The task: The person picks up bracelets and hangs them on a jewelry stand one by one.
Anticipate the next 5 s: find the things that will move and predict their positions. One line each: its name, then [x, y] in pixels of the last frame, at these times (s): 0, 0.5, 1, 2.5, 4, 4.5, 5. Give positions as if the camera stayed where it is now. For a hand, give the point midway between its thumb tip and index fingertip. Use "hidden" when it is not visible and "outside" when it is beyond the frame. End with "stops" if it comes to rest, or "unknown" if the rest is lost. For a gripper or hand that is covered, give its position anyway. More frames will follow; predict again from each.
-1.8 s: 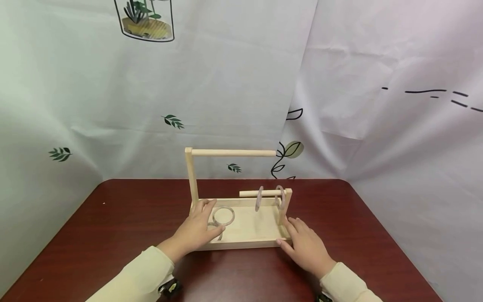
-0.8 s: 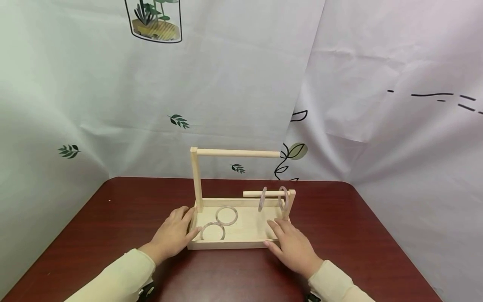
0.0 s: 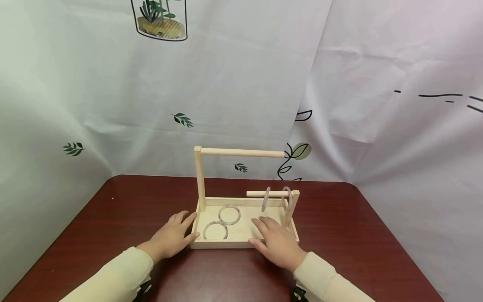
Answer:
right hand: [248, 232] [233, 228] [223, 222] [217, 217] [228, 224] stops

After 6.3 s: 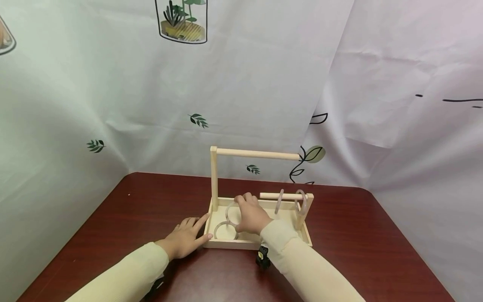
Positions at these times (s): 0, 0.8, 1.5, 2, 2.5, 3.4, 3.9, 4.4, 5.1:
pale lilac bangle: [237, 215] [231, 208] [235, 197] [243, 190] [253, 187] [281, 173] [291, 168] [298, 163] [295, 159]
right hand: [232, 217] [227, 211] [229, 200] [236, 193] [246, 188] [275, 173] [286, 167] [294, 162] [292, 158]

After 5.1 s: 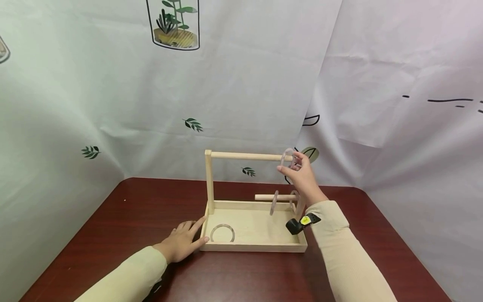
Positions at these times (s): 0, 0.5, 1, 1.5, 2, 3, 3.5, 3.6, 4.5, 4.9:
pale lilac bangle: [288, 160] [284, 159] [277, 160] [271, 161] [262, 161] [245, 160] [239, 160] [238, 160] [226, 160] [223, 161]
right hand: [285, 160] [279, 159] [272, 161] [267, 162] [257, 162] [240, 161] [233, 161] [232, 161] [220, 161] [218, 162]

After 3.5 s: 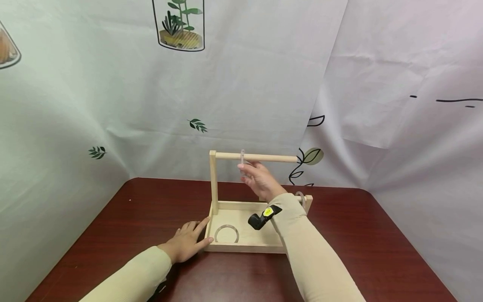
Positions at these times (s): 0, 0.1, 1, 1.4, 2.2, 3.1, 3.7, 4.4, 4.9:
pale lilac bangle: [243, 161] [242, 161] [230, 160] stops
right hand: [237, 161] [236, 161] [225, 162] [222, 162] [222, 163] [220, 163] [221, 170] [220, 183] [217, 197]

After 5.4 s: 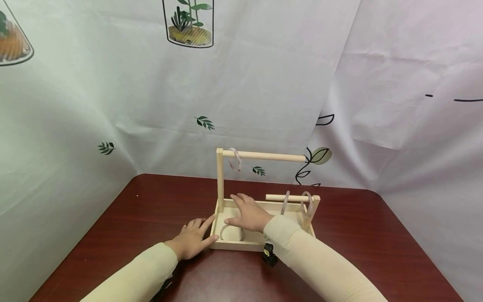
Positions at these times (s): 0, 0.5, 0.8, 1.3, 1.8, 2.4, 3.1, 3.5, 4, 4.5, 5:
pale lilac bangle: [232, 232] [232, 232] [232, 232] [232, 232] [232, 232] [231, 231] [231, 231] [231, 228] [232, 224] [231, 219] [230, 215]
right hand: [224, 210] [225, 224] [228, 227] [228, 230] [228, 234] [228, 236] [227, 235] [227, 233] [229, 229] [228, 225] [226, 219]

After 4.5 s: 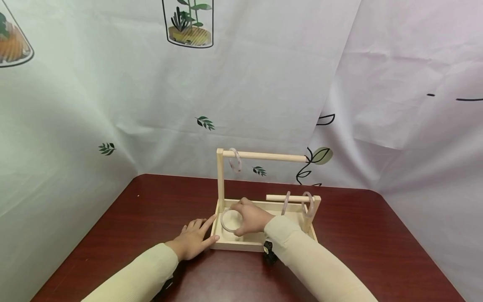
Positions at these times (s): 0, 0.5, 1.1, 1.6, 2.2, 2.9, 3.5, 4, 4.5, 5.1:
pale lilac bangle: [232, 220] [231, 215] [230, 210] [233, 203] [239, 193] [253, 183] [270, 174] [287, 170] [301, 168] [308, 167]
right hand: [228, 225] [226, 219] [225, 214] [228, 205] [235, 193] [249, 185] [266, 176] [283, 171] [299, 169] [306, 168]

